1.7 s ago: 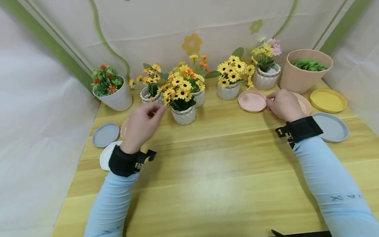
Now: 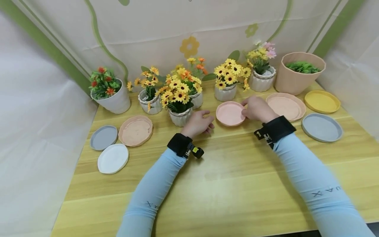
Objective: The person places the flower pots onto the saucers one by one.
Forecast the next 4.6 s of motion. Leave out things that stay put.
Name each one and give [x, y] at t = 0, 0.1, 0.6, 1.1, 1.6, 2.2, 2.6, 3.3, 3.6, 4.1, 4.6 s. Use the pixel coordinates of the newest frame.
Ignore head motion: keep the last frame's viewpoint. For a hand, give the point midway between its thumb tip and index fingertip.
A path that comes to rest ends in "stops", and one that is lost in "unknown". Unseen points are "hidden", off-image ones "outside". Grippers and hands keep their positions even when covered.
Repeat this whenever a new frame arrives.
small pink saucer: [230, 114] [229, 115] [226, 116] [225, 115] [225, 116] [225, 116] [225, 116] [225, 116] [225, 116] [226, 119] [225, 121]
white ribbed pot of yellow sunflowers: [227, 82] [227, 82] [227, 82] [227, 82] [227, 82] [227, 82] [226, 82] [231, 75] [235, 86] [231, 96] [227, 102]
right hand: [244, 109] [242, 110] [236, 109] [235, 108] [244, 93] [238, 83] [233, 86] [236, 77] [241, 86] [237, 98] [234, 104]

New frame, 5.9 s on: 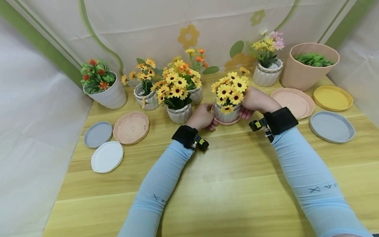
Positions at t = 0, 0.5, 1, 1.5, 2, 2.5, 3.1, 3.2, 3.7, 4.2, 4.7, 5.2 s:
large peach saucer: [294, 103] [294, 103] [294, 103] [294, 103] [294, 103] [302, 104] [288, 110] [286, 110] [288, 107] [292, 107] [295, 106] [288, 103]
left hand: [214, 108] [214, 108] [214, 108] [214, 109] [215, 109] [214, 109] [215, 109] [215, 109] [214, 110] [246, 123] [252, 109] [252, 110]
right hand: [237, 102] [237, 101] [257, 85] [300, 77] [317, 96] [310, 98] [291, 103] [290, 105] [288, 104] stops

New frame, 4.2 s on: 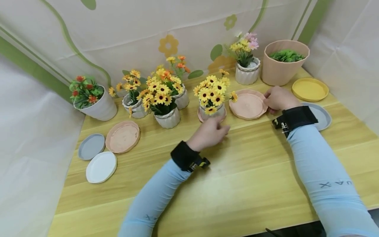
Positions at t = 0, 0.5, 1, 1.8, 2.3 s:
left hand: [227, 121] [234, 108] [234, 108] [237, 109] unknown

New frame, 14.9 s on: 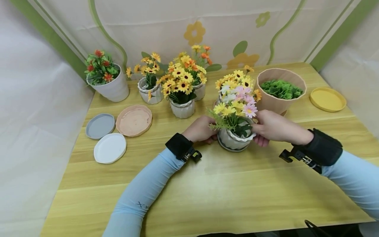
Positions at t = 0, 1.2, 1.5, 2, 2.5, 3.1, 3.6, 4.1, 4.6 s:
white saucer: [110, 148] [110, 148] [110, 148] [110, 148] [110, 148] [118, 150] [161, 137] [187, 139] [187, 141]
left hand: [220, 131] [221, 131] [196, 125] [102, 129] [94, 151] [101, 153] [146, 136] [173, 136] [174, 137]
right hand: [253, 131] [251, 124] [251, 122] [250, 122] [250, 122] [249, 122] [254, 120] [273, 115] [217, 144]

